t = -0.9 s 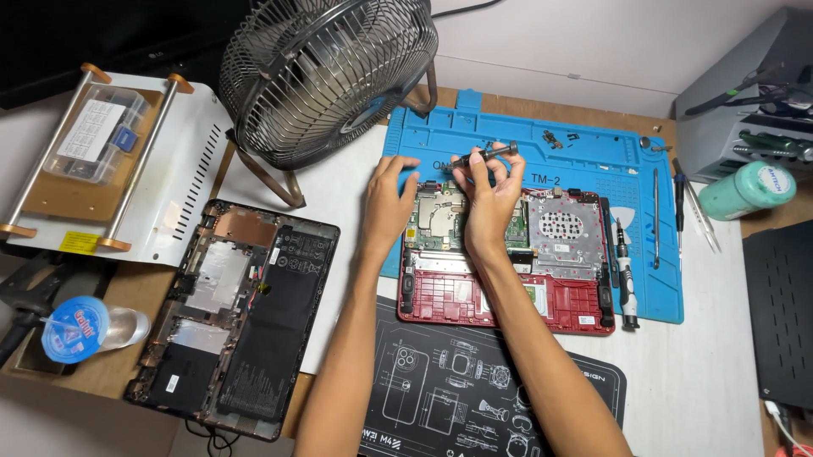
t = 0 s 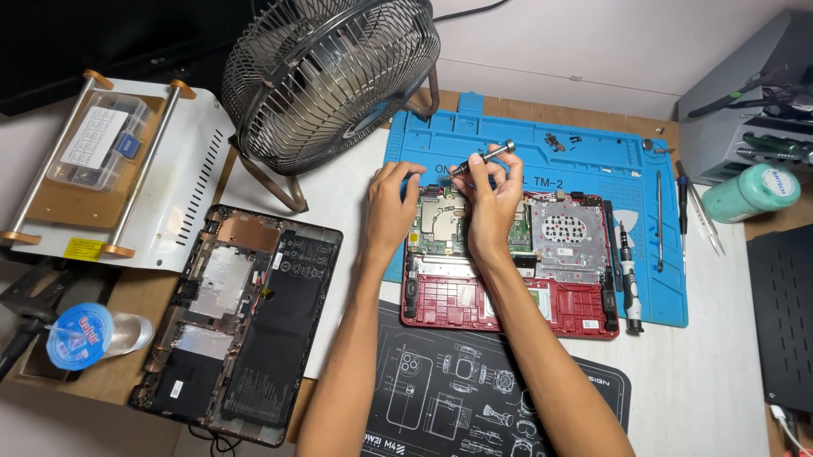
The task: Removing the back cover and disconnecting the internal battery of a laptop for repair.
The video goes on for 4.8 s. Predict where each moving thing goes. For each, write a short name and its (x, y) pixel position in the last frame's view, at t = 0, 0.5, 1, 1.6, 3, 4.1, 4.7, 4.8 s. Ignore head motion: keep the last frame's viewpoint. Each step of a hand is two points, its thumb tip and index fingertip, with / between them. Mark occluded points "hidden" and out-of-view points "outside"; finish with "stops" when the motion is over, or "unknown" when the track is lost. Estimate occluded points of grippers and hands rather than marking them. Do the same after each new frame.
dark metal precision screwdriver: (483, 159) (455, 173) (444, 175) (439, 184) (412, 206) (417, 209) stops
black tweezers: (616, 255) (616, 255) (617, 253) (618, 250) (485, 197) (468, 200) stops
left hand: (413, 177)/(425, 172) (438, 186)/(447, 163) (427, 182)/(450, 170) (421, 186)/(442, 180) (430, 199)/(438, 196) (432, 211)/(440, 193) stops
right hand: (476, 157)/(490, 149) (441, 167)/(457, 163) (501, 189)/(505, 170) (616, 219)/(622, 222) (501, 205)/(490, 195) (490, 207)/(487, 209) (485, 209)/(477, 209) (485, 208)/(477, 210)

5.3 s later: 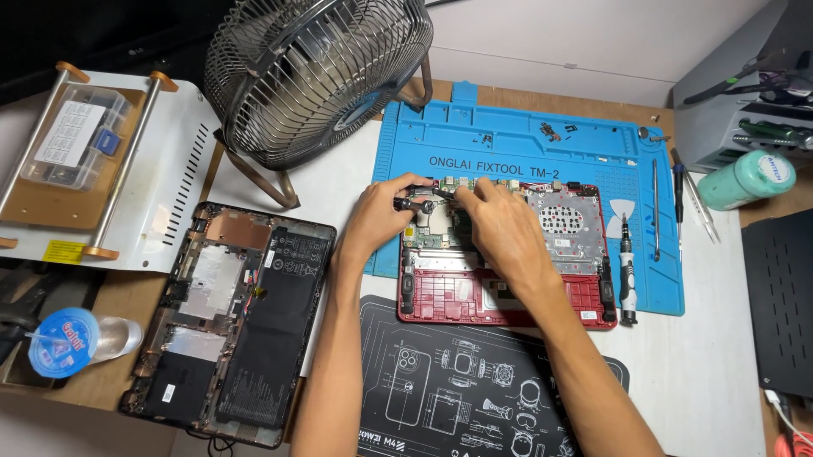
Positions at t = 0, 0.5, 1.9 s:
dark metal precision screwdriver: (412, 204) (411, 203) (423, 192)
black tweezers: (452, 197) (456, 198) (520, 175)
left hand: (425, 208)/(436, 187) (424, 208)/(436, 188) (434, 186)/(441, 183)
right hand: (474, 205)/(465, 206) (473, 203)/(468, 207) (526, 182)/(518, 179)

